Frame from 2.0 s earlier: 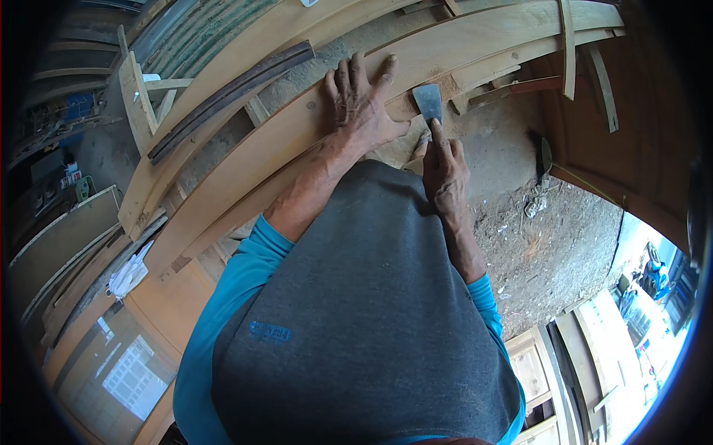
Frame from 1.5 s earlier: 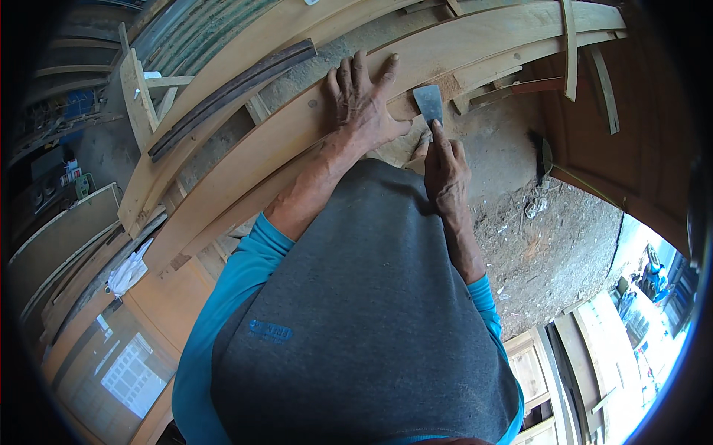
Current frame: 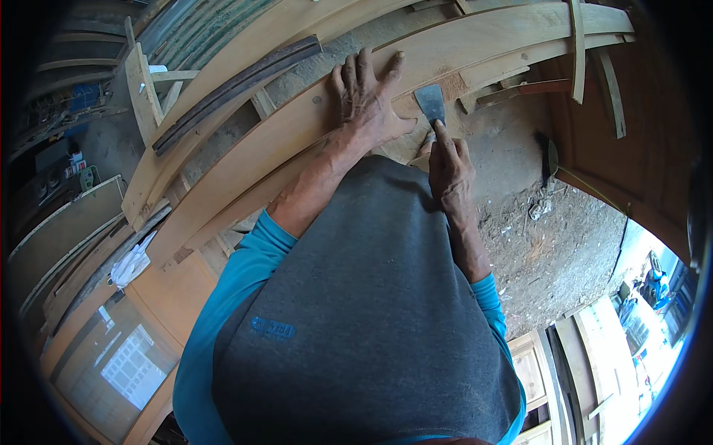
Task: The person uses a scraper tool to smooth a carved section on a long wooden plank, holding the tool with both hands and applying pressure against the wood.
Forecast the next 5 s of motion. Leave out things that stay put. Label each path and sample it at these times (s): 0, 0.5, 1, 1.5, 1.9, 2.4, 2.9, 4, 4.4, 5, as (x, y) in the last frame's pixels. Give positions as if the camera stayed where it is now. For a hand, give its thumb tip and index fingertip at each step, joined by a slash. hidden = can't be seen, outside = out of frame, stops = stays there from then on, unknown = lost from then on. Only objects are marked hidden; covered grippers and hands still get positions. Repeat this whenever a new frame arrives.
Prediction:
metal scraper with dark handle: (433, 110) (429, 114) (423, 114) (443, 104) (457, 102) (455, 98) (464, 90) (464, 104) (467, 105) (472, 96)
right hand: (434, 147)/(437, 121) (434, 150)/(435, 123) (429, 153)/(426, 126) (454, 141)/(449, 115) (473, 134)/(468, 108) (474, 131)/(462, 109) (484, 121)/(471, 101) (477, 140)/(473, 110) (476, 142)/(474, 112) (479, 132)/(477, 103)

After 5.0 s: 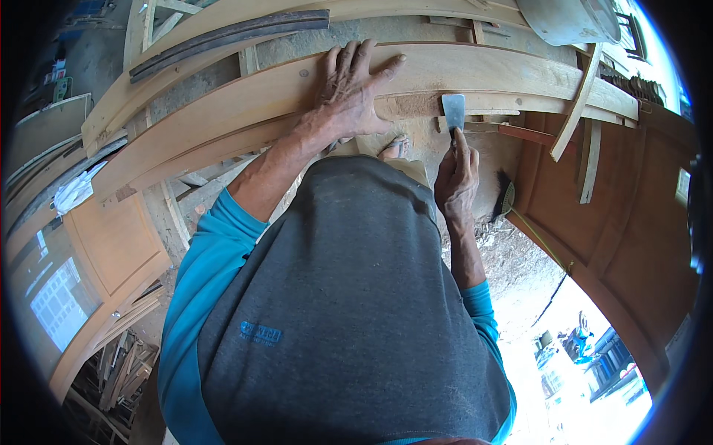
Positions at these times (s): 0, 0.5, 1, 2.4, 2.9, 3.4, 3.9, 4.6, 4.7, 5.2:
metal scraper with dark handle: (456, 119) (445, 118) (428, 120) (437, 116) (423, 117) (412, 119) (404, 122) (417, 119) (414, 115) (469, 96)
right hand: (449, 154)/(458, 127) (441, 154)/(447, 126) (426, 157)/(431, 129) (429, 150)/(436, 124) (413, 154)/(422, 125) (407, 155)/(410, 128) (402, 159)/(403, 132) (440, 141)/(433, 126) (439, 134)/(432, 121) (493, 119)/(486, 100)

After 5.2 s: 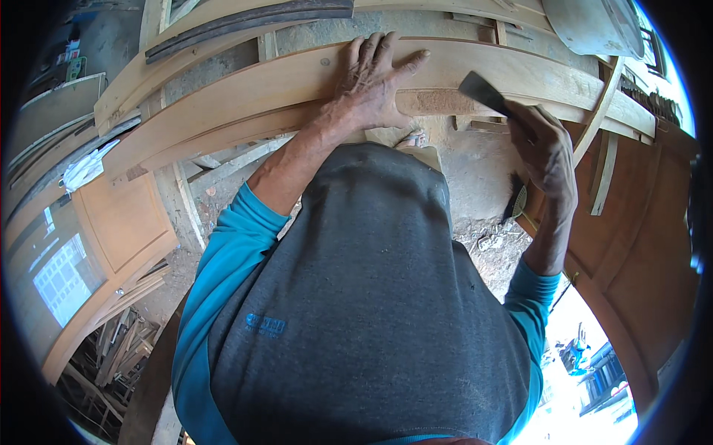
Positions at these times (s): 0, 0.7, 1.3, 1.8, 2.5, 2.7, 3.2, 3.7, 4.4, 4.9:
metal scraper with dark handle: (491, 98) (466, 115) (458, 115) (444, 113) (426, 114) (423, 113) (455, 109) (467, 104) (481, 98) (470, 97)
right hand: (514, 123)/(509, 103) (452, 144)/(470, 120) (449, 145)/(462, 120) (435, 146)/(447, 120) (419, 147)/(429, 120) (420, 147)/(427, 120) (444, 136)/(461, 115) (470, 126)/(473, 108) (482, 119)/(481, 109) (474, 114)/(469, 113)

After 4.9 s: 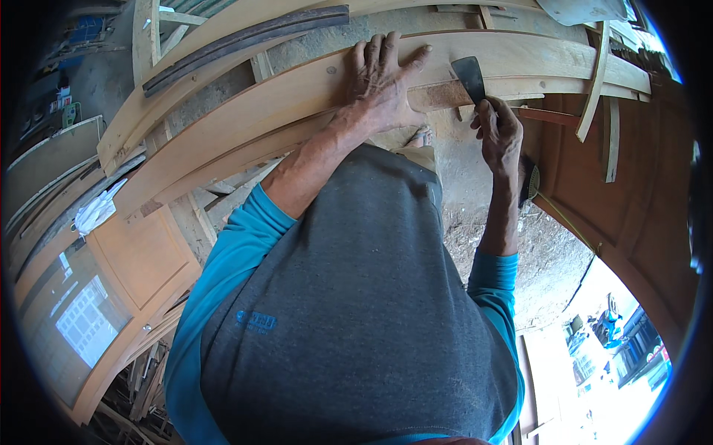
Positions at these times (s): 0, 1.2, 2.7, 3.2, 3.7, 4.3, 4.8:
metal scraper with dark handle: (474, 86) (440, 109) (487, 106) (466, 108) (448, 109) (434, 112) (436, 108)
right hand: (481, 101)/(475, 101) (451, 139)/(449, 118) (488, 119)/(478, 113) (467, 123)/(451, 129) (449, 129)/(440, 125) (445, 141)/(443, 119) (439, 138)/(441, 114)

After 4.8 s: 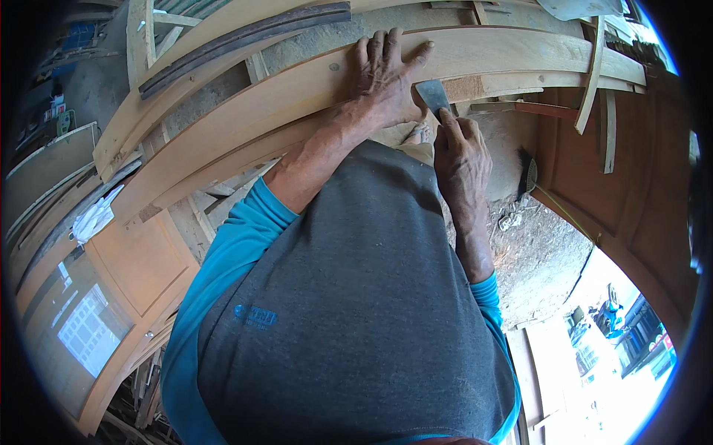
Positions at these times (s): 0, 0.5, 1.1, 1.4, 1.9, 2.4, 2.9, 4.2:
right hand: (441, 133)/(443, 110) (450, 134)/(452, 113) (449, 133)/(457, 109) (442, 135)/(445, 112) stops

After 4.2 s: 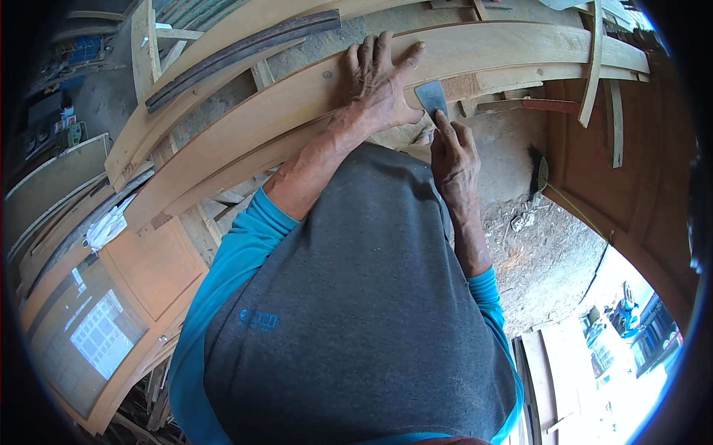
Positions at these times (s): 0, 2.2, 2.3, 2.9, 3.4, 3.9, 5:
metal scraper with dark handle: (435, 105) (448, 100) (450, 98) (470, 94) (485, 95) (470, 95) (476, 95)
right hand: (437, 134)/(439, 111) (452, 128)/(453, 107) (455, 126)/(455, 106) (473, 119)/(475, 100) (481, 122)/(490, 102) (470, 123)/(473, 101) (473, 121)/(478, 103)

